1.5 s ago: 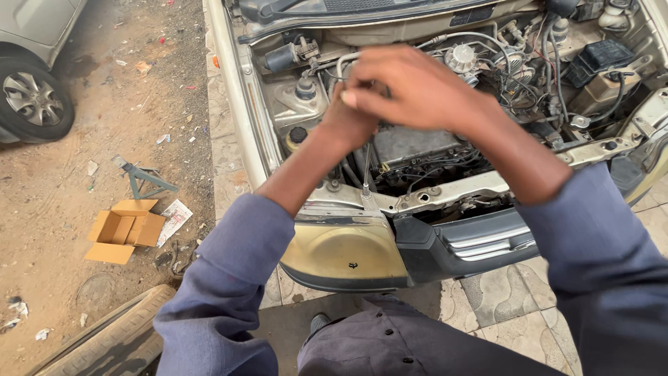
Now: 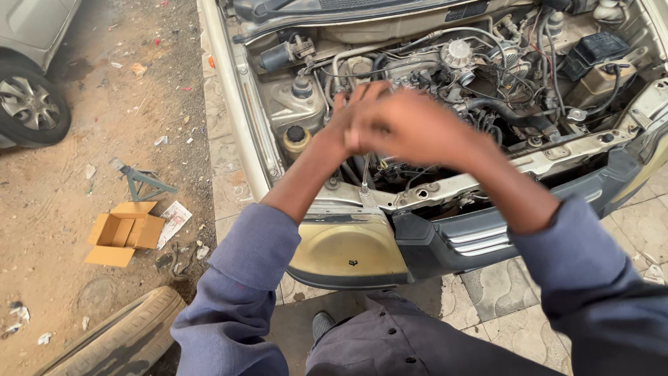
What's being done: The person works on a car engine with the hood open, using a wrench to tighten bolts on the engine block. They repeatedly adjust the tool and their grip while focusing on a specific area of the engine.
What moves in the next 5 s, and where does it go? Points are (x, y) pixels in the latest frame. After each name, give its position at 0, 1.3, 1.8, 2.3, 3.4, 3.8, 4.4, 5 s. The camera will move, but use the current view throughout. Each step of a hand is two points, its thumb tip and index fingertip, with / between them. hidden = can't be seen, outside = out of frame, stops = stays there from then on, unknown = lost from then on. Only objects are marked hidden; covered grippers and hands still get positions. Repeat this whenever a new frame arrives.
T-handle socket wrench: (366, 167) (371, 142) (376, 151) (376, 154) (362, 161) (380, 144) (361, 124) (380, 134)
left hand: (384, 136)/(389, 118) (381, 136)/(380, 127) (370, 148)/(390, 143) (371, 160)/(388, 152) (382, 121)/(389, 102) (386, 142)/(395, 139) (341, 125)/(343, 130) (381, 123)/(390, 105)
right hand: (362, 141)/(369, 142) (337, 201)/(362, 186) (307, 125)/(313, 128) (320, 131)/(322, 138) (336, 88)/(353, 92) (320, 124)/(336, 131) (377, 155)/(403, 148) (327, 124)/(324, 128)

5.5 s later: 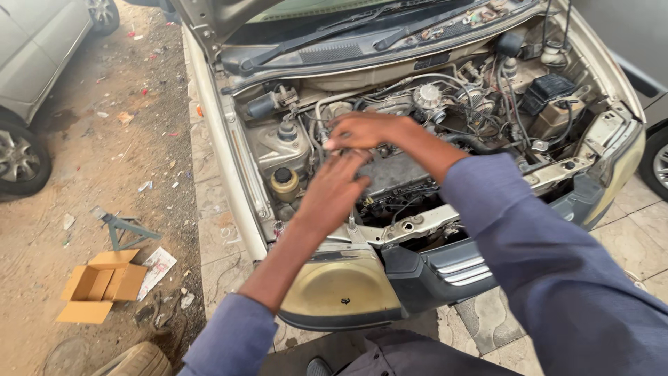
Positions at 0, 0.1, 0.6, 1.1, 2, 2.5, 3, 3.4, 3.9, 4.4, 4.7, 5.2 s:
T-handle socket wrench: (357, 172) (347, 166) (342, 180) (382, 186) (349, 180) (351, 195) (373, 202) (345, 176) (351, 180) (348, 173) (349, 167) (354, 177)
left hand: (354, 190)/(365, 182) (327, 189)/(348, 180) (342, 153)/(330, 164) (377, 185)/(380, 184) (343, 159)/(330, 175) (362, 191)/(366, 181) (369, 200)/(369, 199) (323, 191)/(334, 199) (359, 163)/(330, 170) (357, 177)/(339, 165) (358, 169)/(341, 167) (370, 194)/(350, 166)
right hand: (321, 147)/(328, 152) (344, 140)/(345, 143) (333, 222)/(369, 211) (319, 169)/(316, 162) (353, 212)/(392, 202) (332, 155)/(335, 153) (322, 167)/(330, 178) (355, 168)/(357, 155) (347, 218)/(371, 201) (357, 174)/(328, 121) (365, 185)/(339, 138) (358, 179)/(346, 145)

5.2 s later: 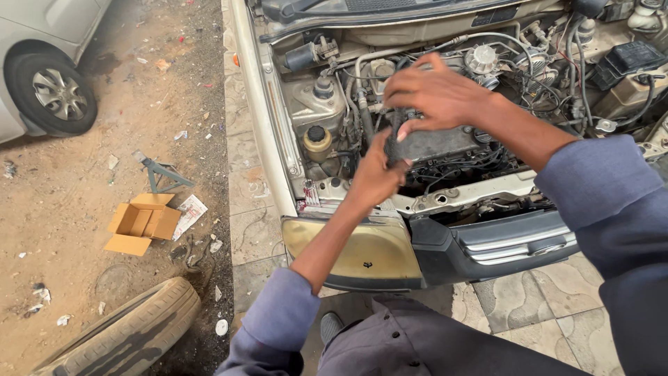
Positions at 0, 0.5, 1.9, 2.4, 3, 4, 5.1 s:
T-handle socket wrench: (396, 141) (394, 142) (372, 153) (387, 145) (387, 140) (392, 151) (383, 161)
left hand: (412, 161)/(392, 129) (391, 152)/(394, 124) (348, 118)/(361, 93) (373, 132)/(382, 117) (382, 131)/(387, 119) (390, 116)/(400, 110) (396, 106)/(403, 105)
right hand: (401, 143)/(391, 104) (398, 147)/(412, 124) (372, 160)/(380, 138) (393, 157)/(395, 138) (437, 185)/(377, 162) (455, 174)/(391, 159) (407, 193)/(400, 146)

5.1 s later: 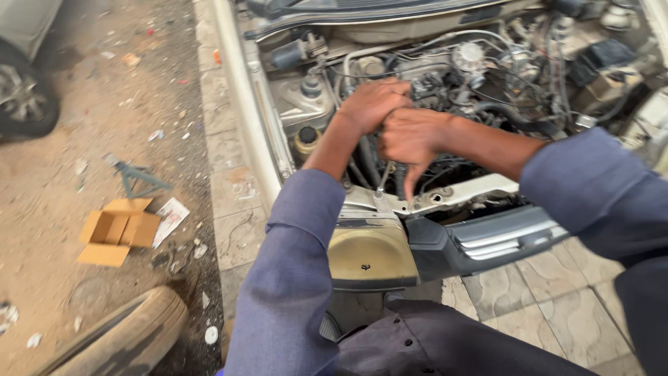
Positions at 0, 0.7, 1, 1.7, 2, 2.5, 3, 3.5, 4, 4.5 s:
T-handle socket wrench: (388, 167) (365, 175) (352, 164) (350, 183) (355, 179) (366, 149) (377, 142) (385, 132) (386, 136) (383, 145)
left hand: (399, 110)/(405, 109) (362, 143)/(368, 127) (352, 150)/(355, 131) (336, 132)/(339, 124) (334, 123)/(338, 109) (346, 112)/(351, 101) (358, 100)/(370, 102) (363, 94)/(361, 103) (369, 101)/(364, 102) (383, 99)/(388, 93)
right hand: (416, 199)/(407, 151) (360, 201)/(367, 158) (358, 173)/(369, 158) (337, 147)/(357, 148) (333, 133)/(351, 136) (342, 149)/(370, 142) (359, 131)/(373, 148) (369, 128)/(386, 133) (370, 129)/(384, 136) (381, 138)/(380, 135)

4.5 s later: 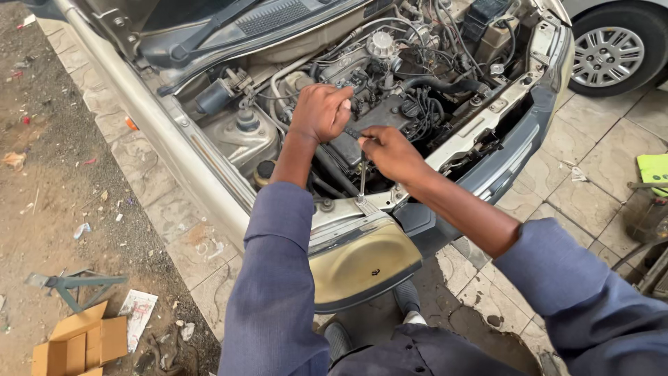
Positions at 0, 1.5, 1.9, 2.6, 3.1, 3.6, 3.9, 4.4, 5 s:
T-handle socket wrench: (363, 148) (376, 141) (372, 149) (344, 146) (381, 154) (374, 166) (363, 170) (353, 166) (352, 170)
left hand: (347, 106)/(348, 98) (360, 92)/(375, 81) (362, 88)/(374, 68) (367, 137)/(341, 124) (413, 145)/(388, 120) (380, 150)/(384, 118) (368, 149)/(375, 120) (350, 146)/(364, 120) (333, 148)/(351, 118)
right hand: (359, 142)/(355, 140) (390, 139)/(383, 137) (378, 153)/(375, 140) (368, 162)/(364, 154) (357, 151)/(349, 144) (356, 145)/(348, 135) (355, 145)/(345, 132) (353, 146)/(351, 132) (344, 149)/(347, 134)

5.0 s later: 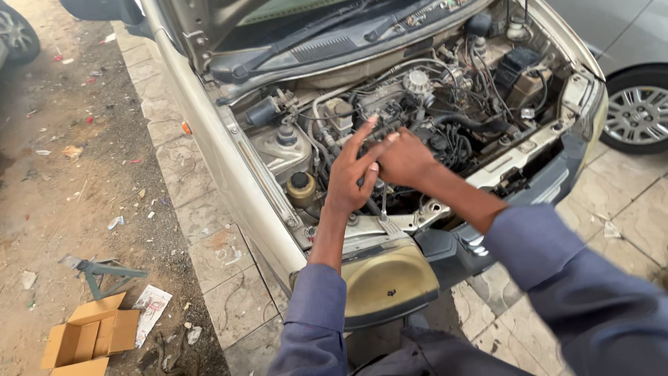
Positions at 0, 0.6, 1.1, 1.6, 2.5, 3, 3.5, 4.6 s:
T-handle socket wrench: (384, 188) (388, 163) (411, 172) (407, 175) (395, 177) (395, 162) (404, 150) (405, 174)
left hand: (370, 164)/(390, 139) (377, 159)/(377, 146) (409, 195)/(405, 180) (399, 182)/(397, 178) (392, 161)/(388, 148) (391, 148)/(393, 132) (389, 154)/(390, 139) (383, 143)/(418, 108)
right hand: (378, 169)/(382, 156) (386, 162)/(392, 150) (421, 179)/(425, 165) (411, 178)/(408, 166) (387, 166)/(407, 172) (396, 165)/(395, 145) (455, 166)/(409, 166) (443, 177)/(410, 163)

